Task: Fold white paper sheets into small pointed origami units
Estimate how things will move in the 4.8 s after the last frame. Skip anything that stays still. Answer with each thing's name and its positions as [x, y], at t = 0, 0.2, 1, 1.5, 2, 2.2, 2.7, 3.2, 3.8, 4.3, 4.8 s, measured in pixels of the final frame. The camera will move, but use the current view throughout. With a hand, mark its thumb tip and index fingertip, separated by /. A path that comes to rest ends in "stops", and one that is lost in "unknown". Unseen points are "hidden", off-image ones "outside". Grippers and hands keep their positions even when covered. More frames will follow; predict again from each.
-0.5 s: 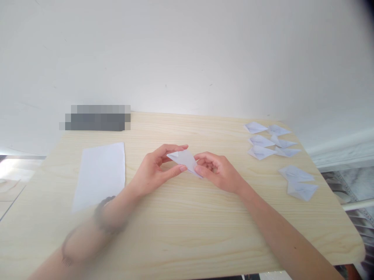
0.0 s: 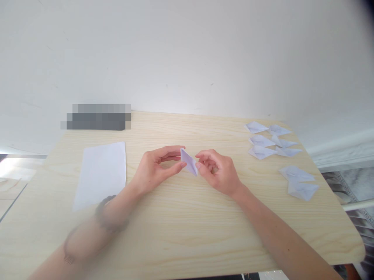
folded white paper origami boat: [189, 162] [192, 164] [185, 175] [186, 171] [186, 171] [186, 174] [185, 175] [190, 163] [193, 169] [194, 167] [193, 166]
left hand: [185, 166]/[185, 151] [188, 171]/[191, 157] [186, 160]/[190, 161] [184, 158]/[187, 157] [186, 159]/[187, 161] [187, 160]/[188, 163] [189, 165]/[188, 169] [187, 162]/[189, 163] [194, 176]/[192, 175] [191, 167]/[191, 168] [184, 171]/[189, 164]
right hand: [197, 167]/[196, 160] [198, 164]/[195, 158] [197, 168]/[195, 172] [199, 171]/[194, 164] [193, 165]/[196, 167] [193, 167]/[198, 169] [193, 169]/[196, 176] [201, 160]/[201, 167] [198, 159]/[198, 166] stops

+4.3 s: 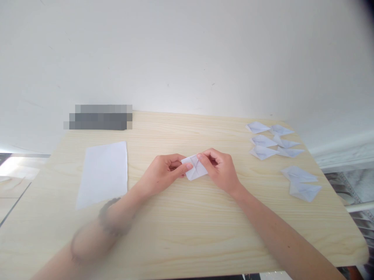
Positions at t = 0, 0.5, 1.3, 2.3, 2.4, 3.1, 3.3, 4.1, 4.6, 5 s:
folded white paper origami boat: [195, 166] [194, 166] [192, 164] [191, 164] [191, 163] [191, 166] [191, 167] [189, 160] [185, 162] [186, 164]
left hand: [192, 167]/[192, 168] [186, 171]/[190, 164] [188, 174]/[189, 165] [184, 160]/[184, 156] [186, 161]/[185, 156] [189, 162]/[189, 163] [189, 162]/[189, 164] [186, 158]/[185, 158] [190, 166]/[188, 162] [191, 168]/[188, 163]
right hand: [199, 156]/[200, 164] [199, 156]/[200, 163] [200, 169]/[197, 166] [198, 157]/[198, 155] [198, 157]/[198, 154] [196, 162]/[197, 168] [198, 161]/[198, 171] [198, 165]/[198, 165] [197, 168]/[199, 175] [198, 168]/[201, 177]

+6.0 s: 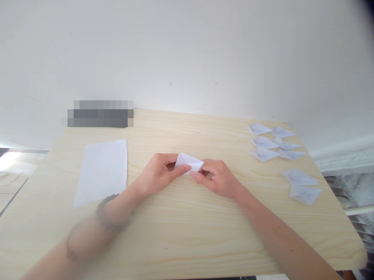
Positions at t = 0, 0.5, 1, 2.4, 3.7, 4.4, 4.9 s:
left hand: [191, 168]/[191, 169] [183, 163]/[190, 160] [184, 162]/[188, 159] [186, 168]/[189, 163] [184, 162]/[185, 158] [185, 163]/[188, 167] [189, 166]/[187, 166]
right hand: [194, 174]/[198, 181] [204, 162]/[197, 161] [201, 160]/[199, 165] [200, 160]/[194, 161] [201, 163]/[198, 164] [198, 164]/[199, 170] [196, 165]/[197, 171]

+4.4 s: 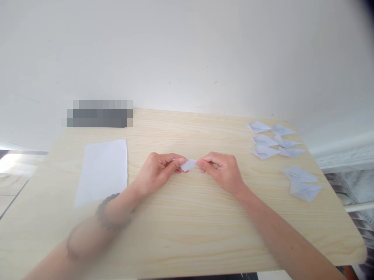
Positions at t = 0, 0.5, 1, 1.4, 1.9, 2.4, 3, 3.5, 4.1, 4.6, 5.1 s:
folded white paper origami boat: [188, 165] [186, 162] [186, 161] [187, 156] [187, 162] [191, 161] [192, 167] [187, 163] [188, 163] [189, 164] [191, 169]
left hand: [185, 163]/[188, 166] [188, 165]/[187, 166] [180, 154]/[183, 157] [183, 154]/[187, 157] [185, 159]/[191, 159] [191, 167]/[195, 157] [192, 161]/[199, 167] [187, 158]/[190, 156] [194, 171]/[192, 163] [194, 171]/[192, 172] [193, 169]/[194, 179]
right hand: [198, 163]/[199, 169] [196, 164]/[197, 170] [198, 164]/[197, 169] [197, 166]/[194, 166] [191, 169]/[191, 165] [196, 165]/[194, 160] [196, 167]/[197, 173] [201, 167]/[193, 165] [196, 163]/[199, 166] [197, 164]/[198, 169] [196, 164]/[196, 169]

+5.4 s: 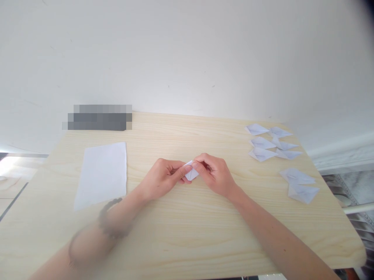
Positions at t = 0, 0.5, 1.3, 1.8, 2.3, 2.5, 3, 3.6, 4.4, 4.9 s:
folded white paper origami boat: [191, 171] [187, 168] [190, 170] [193, 163] [191, 160] [189, 161] [193, 164] [195, 162] [191, 168] [190, 169]
left hand: [191, 167]/[193, 180] [193, 171]/[191, 175] [190, 165]/[192, 165] [184, 157]/[186, 155] [183, 168]/[185, 154] [185, 171]/[186, 166] [185, 168]/[186, 163] [187, 174]/[196, 170] [186, 171]/[190, 170] [181, 171]/[184, 170]
right hand: [195, 165]/[194, 169] [195, 167]/[196, 172] [196, 165]/[196, 167] [205, 158]/[205, 158] [210, 159]/[208, 157] [207, 162]/[203, 160] [195, 170]/[195, 161] [201, 162]/[197, 162] [198, 172]/[192, 171] [201, 171]/[197, 173]

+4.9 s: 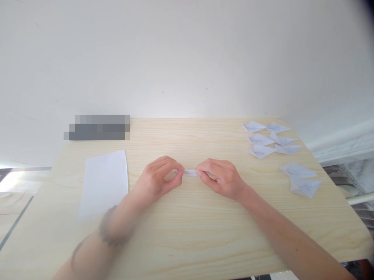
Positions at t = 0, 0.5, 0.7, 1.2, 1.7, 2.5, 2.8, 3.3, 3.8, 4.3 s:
folded white paper origami boat: [190, 173] [191, 172] [193, 172] [190, 171] [192, 168] [190, 171] [190, 167] [190, 165] [189, 168] [189, 170]
left hand: [181, 176]/[184, 173] [183, 175]/[186, 170] [188, 176]/[191, 174] [179, 172]/[188, 165] [183, 178]/[190, 163] [183, 175]/[187, 172] [176, 171]/[186, 166] [178, 170]/[182, 168] [183, 172]/[186, 171] [186, 175]/[189, 169]
right hand: [201, 173]/[197, 176] [202, 171]/[199, 172] [196, 176]/[194, 173] [200, 167]/[192, 165] [203, 164]/[197, 164] [197, 174]/[191, 173] [202, 169]/[192, 166] [205, 167]/[197, 167] [197, 170]/[195, 171] [195, 174]/[191, 170]

